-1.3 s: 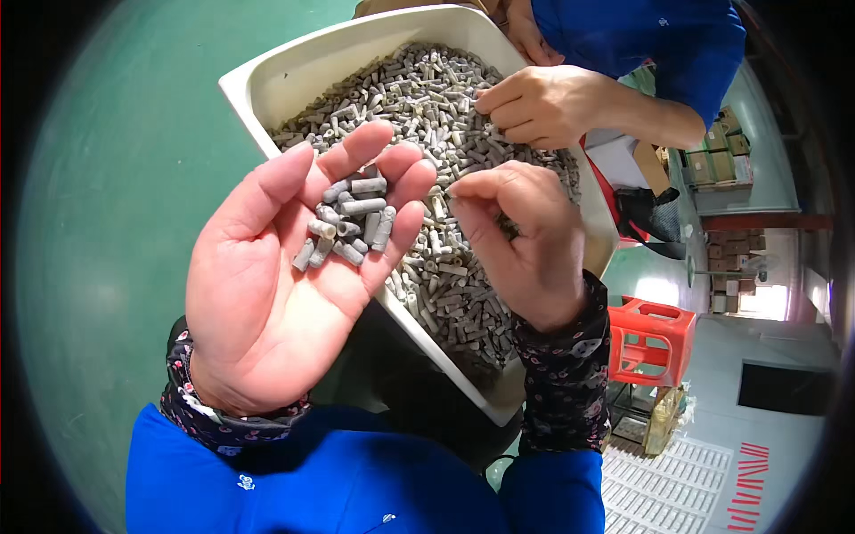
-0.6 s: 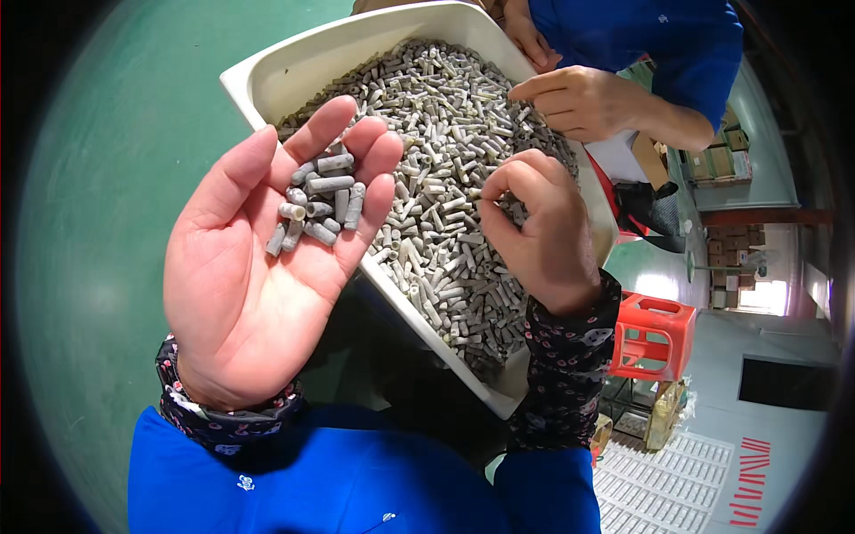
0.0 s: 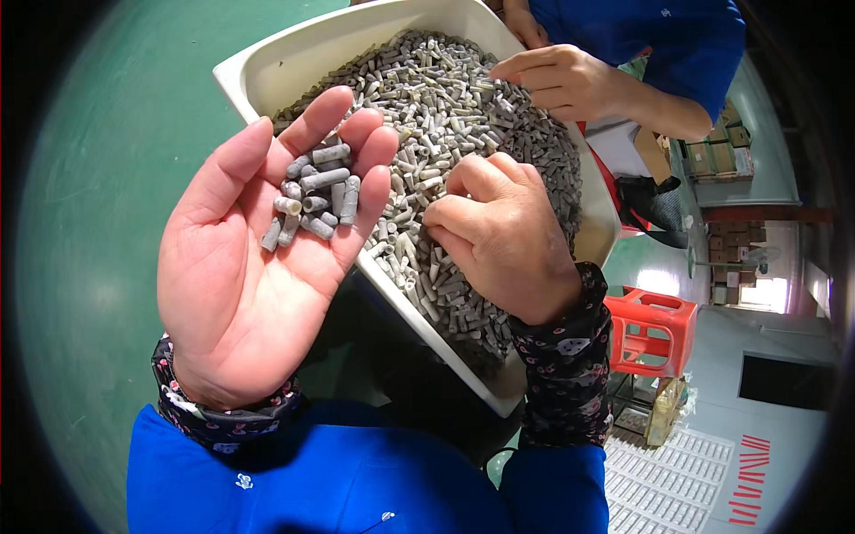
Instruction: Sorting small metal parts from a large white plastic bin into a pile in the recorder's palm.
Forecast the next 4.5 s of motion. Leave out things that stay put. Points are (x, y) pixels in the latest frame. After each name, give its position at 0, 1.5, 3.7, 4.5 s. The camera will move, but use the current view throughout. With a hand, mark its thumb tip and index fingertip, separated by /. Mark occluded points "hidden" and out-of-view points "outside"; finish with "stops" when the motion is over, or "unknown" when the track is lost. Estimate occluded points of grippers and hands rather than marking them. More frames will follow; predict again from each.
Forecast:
handful of small grey metal tubes: (313, 195) hidden hidden (341, 212)
small grey metal tube: hidden hidden (483, 207) (315, 188)
right hand: (452, 228)/(455, 229) (510, 194)/(516, 190) (488, 218)/(490, 207) (464, 144)/(475, 124)

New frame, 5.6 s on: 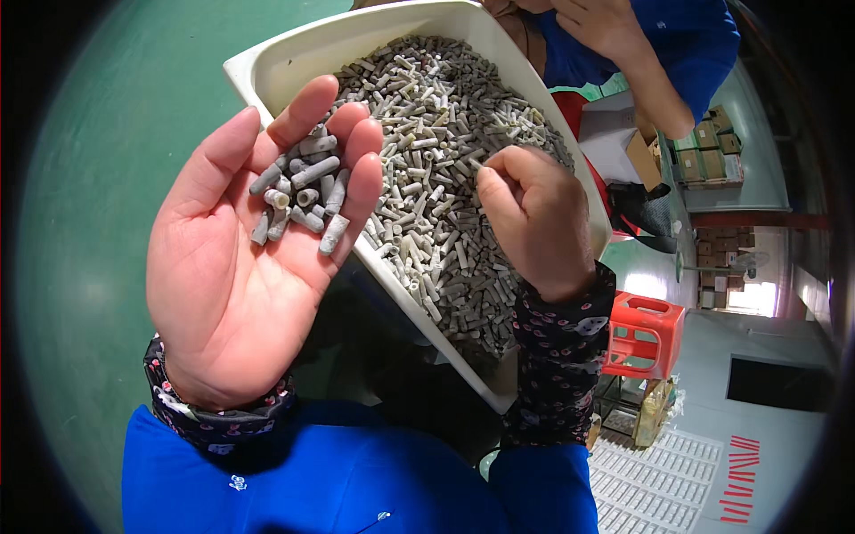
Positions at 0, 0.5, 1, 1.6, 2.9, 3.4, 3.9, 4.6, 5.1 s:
left hand: (244, 123)/(332, 82) (254, 125)/(340, 89) (247, 124)/(331, 86) (241, 128)/(326, 87) (250, 131)/(330, 90) (237, 125)/(321, 82) stops
right hand: (482, 181)/(495, 178) (419, 229)/(420, 215) (453, 201)/(446, 190) (414, 228)/(427, 216) (409, 208)/(404, 192) (527, 133)/(500, 142) (410, 256)/(406, 224) (413, 250)/(412, 216) (401, 237)/(409, 224)

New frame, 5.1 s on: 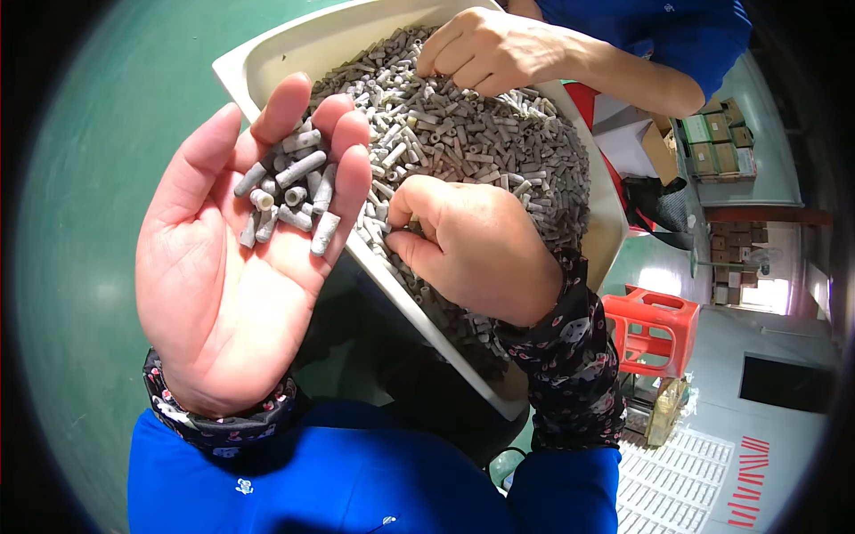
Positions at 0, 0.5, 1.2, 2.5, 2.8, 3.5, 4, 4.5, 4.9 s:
few small grey metal tubes: hidden (514, 177) hidden hidden hidden (465, 232) hidden hidden hidden
right hand: (404, 238)/(413, 225) (524, 121)/(494, 154) (466, 188)/(478, 189) (439, 250)/(441, 227) (431, 236)/(430, 225) (422, 257)/(414, 242) (429, 259)/(424, 244) (431, 266)/(423, 249) (421, 267)/(412, 245)

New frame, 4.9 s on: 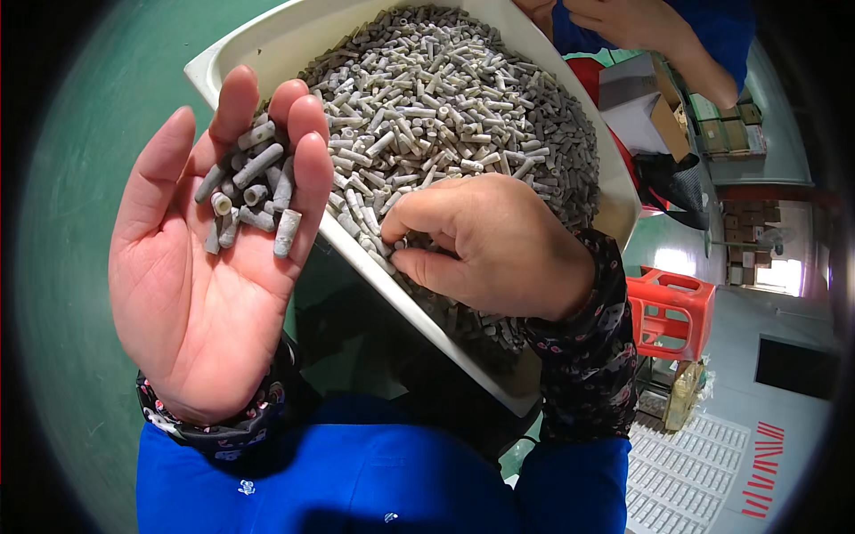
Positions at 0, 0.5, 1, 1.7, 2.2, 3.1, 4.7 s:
few small grey metal tubes: hidden (510, 171) (507, 194) hidden hidden (551, 165) (564, 167)
right hand: (415, 259)/(404, 236) (454, 180)/(457, 184) (480, 143)/(466, 134) (509, 145)/(507, 152) (473, 239)/(469, 215) (566, 128)/(553, 145) (570, 131)/(552, 138)

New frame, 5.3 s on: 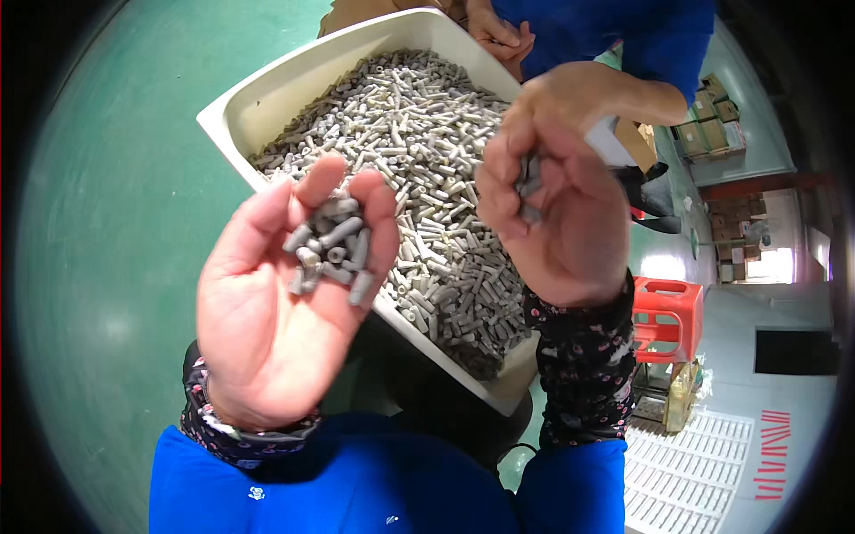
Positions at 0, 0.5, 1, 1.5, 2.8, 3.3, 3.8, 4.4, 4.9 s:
handful of small grey metal tubes: (329, 248) (372, 218) (278, 172) (276, 170) (267, 171) (270, 166) (264, 175) (272, 180) (266, 184)
left hand: (270, 190)/(329, 156) (335, 164)/(387, 129) (245, 137)/(289, 79) (243, 130)/(292, 73) (235, 132)/(280, 76) (237, 130)/(280, 74) (234, 140)/(271, 84) (239, 141)/(282, 87) (235, 146)/(278, 88)
right hand: (556, 122)/(517, 143) (644, 141)/(577, 158) (520, 272)/(542, 235) (454, 216)/(459, 178) (519, 262)/(525, 253) (462, 348)/(462, 339) (555, 254)/(561, 235) (501, 302)/(516, 290) (543, 273)/(553, 269)

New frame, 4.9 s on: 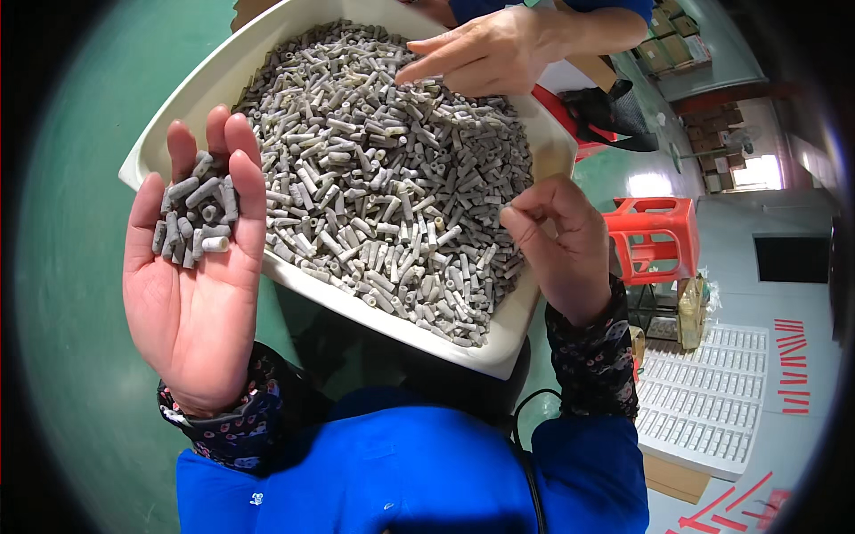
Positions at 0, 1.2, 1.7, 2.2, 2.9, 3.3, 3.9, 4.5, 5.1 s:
handful of small grey metal tubes: (195, 214) (240, 226) (309, 249) (247, 217) (244, 215) (244, 212) (239, 222) (236, 219) (293, 231)
small grey metal tube: hidden (496, 240) (340, 235) hidden hidden hidden hidden hidden hidden
small grey metal tube: hidden hidden hidden hidden hidden hidden (452, 267) (404, 296) (356, 223)
left hand: (157, 189)/(176, 120) (195, 189)/(232, 122) (266, 199)/(331, 149) (207, 176)/(250, 117) (205, 175)/(247, 114) (203, 176)/(244, 112) (198, 184)/(233, 123) (195, 179)/(230, 118) (230, 186)/(294, 120)
right hand: (510, 216)/(520, 210) (491, 240)/(497, 232) (389, 252)/(402, 208) (518, 235)/(517, 221) (489, 190)/(498, 174) (436, 303)/(443, 284) (441, 280)/(446, 263) (424, 304)/(430, 291) (358, 248)/(371, 203)

